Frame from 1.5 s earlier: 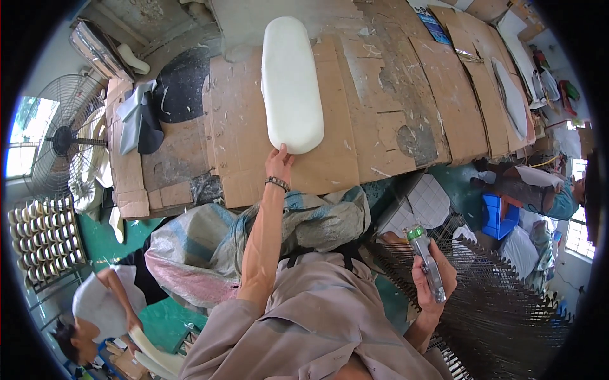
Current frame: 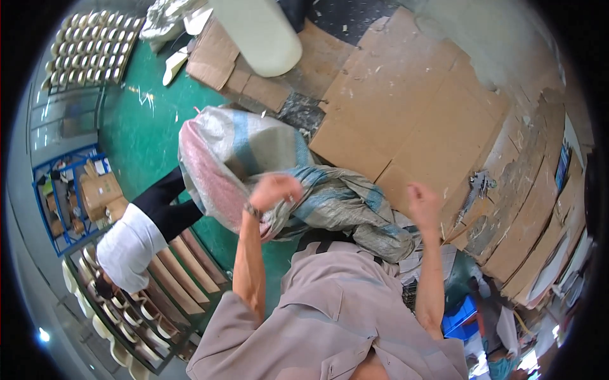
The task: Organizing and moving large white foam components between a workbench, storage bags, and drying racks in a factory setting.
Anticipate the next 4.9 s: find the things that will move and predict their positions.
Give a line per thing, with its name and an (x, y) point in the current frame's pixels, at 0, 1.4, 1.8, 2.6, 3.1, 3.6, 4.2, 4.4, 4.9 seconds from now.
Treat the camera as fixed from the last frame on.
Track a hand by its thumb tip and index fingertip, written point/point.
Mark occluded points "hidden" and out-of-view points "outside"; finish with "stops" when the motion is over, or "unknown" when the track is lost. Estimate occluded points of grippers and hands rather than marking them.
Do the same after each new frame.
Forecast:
white foam seat pad: hidden (247, 226) (371, 160) (440, 122) stops
stack of white foam pads: hidden hidden (256, 207) (256, 207) (261, 205) (279, 198) (261, 228) (279, 223) (285, 224)
striped woven sack: (276, 180) (276, 180) (276, 180) (287, 167) (292, 164) (292, 164) (288, 187) (282, 185) (293, 183)
left hand: (297, 185)/(300, 189) (239, 234)/(244, 225) (263, 190)/(264, 180) (304, 234)/(298, 233) (295, 199)/(290, 183) (295, 195)/(292, 180) (280, 216)/(277, 203) (278, 205)/(274, 193) (275, 194)/(274, 181)
right hand: (412, 188)/(410, 185) (305, 243)/(285, 220) (444, 231)/(461, 206) (313, 207)/(313, 194) (317, 215)/(317, 191) (322, 214)/(315, 193) (308, 235)/(302, 219) (315, 246)/(319, 231) (319, 243)/(320, 238)

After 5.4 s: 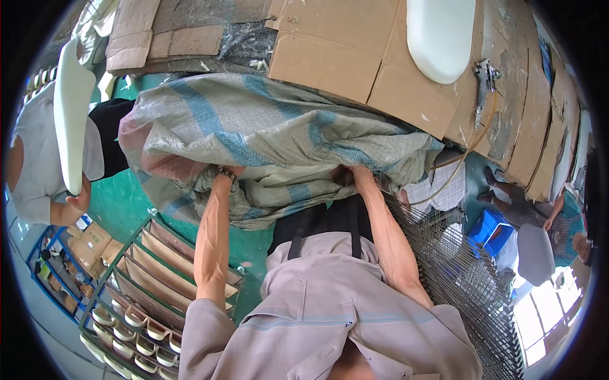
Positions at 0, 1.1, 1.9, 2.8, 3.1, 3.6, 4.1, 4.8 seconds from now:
stack of white foam pads: (285, 176) (243, 242) hidden hidden hidden hidden hidden hidden
yellowish foam seat pad: hidden hidden outside hidden hidden (422, 68) (374, 13) (549, 149)
striped woven sack: (271, 138) (257, 143) (242, 142) stops
left hand: (246, 156)/(240, 144) (218, 194)/(206, 178) unknown
right hand: (323, 165)/(329, 159) (345, 169)/(346, 148) unknown

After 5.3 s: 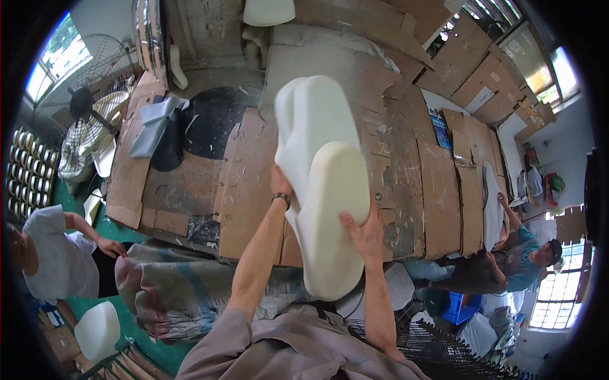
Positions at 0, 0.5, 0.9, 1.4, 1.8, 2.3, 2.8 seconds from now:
stack of white foam pads: (312, 138) (329, 128) (322, 128) (316, 165) (312, 170) (304, 166) (314, 144)
yellowish foam seat pad: (337, 217) (346, 212) (351, 215) (412, 227) (354, 162) (339, 168) (337, 171)
left hand: (286, 164)/(285, 166) (282, 153)/(282, 147) (292, 151)/(285, 150) (285, 144)/(277, 146) (303, 156)/(292, 152) (290, 170)/(290, 163) (285, 158)/(286, 154)
right hand: (345, 216)/(376, 194) (348, 218)/(368, 199) (360, 227)/(384, 207) (451, 231)/(445, 216) (373, 138)/(376, 136) (368, 165)/(370, 159) (351, 192)/(340, 190)

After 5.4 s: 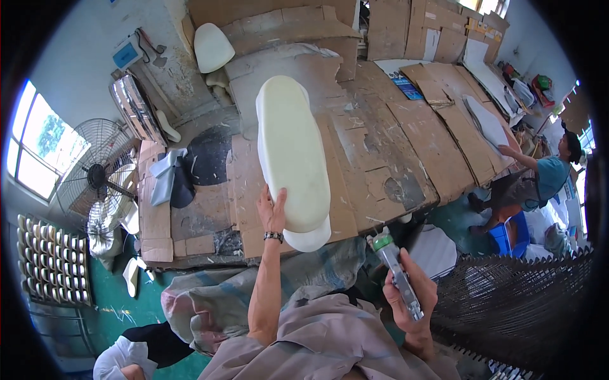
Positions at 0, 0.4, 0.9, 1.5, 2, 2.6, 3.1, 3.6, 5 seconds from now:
metal spray gun with green cap: (397, 273) (406, 283) (400, 286) (401, 316) (408, 315) (413, 285) (387, 267) (389, 261) (401, 292)
yellowish foam seat pad: (294, 154) (293, 154) (293, 154) (294, 159) (293, 158) (298, 157) (142, 217) (167, 235) (167, 235)
left hand: (283, 190)/(268, 184) (276, 227)/(273, 223) (281, 259)/(284, 262) (287, 236)/(288, 228) (286, 235)/(288, 226) (291, 225)/(283, 211) (180, 246)/(179, 238) (206, 244)/(207, 243) (289, 220)/(289, 216)
right hand: (383, 290)/(399, 254) (387, 296)/(406, 264) (389, 300)/(402, 270) (399, 318)/(409, 294) (402, 321)/(410, 298) (408, 292)/(416, 265) (384, 281)/(389, 252) (384, 277)/(392, 245) (395, 302)/(406, 275)

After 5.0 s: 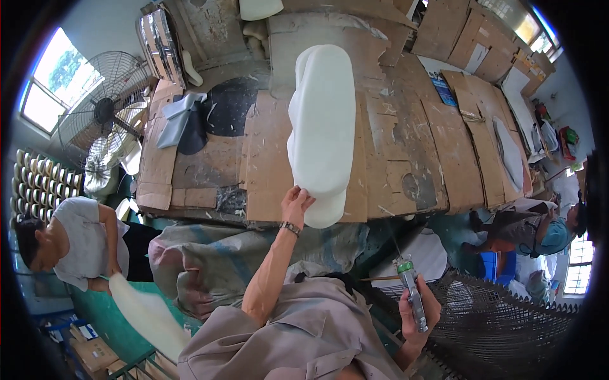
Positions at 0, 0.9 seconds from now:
right hand: (402, 300)/(419, 277) (414, 300)/(428, 279)

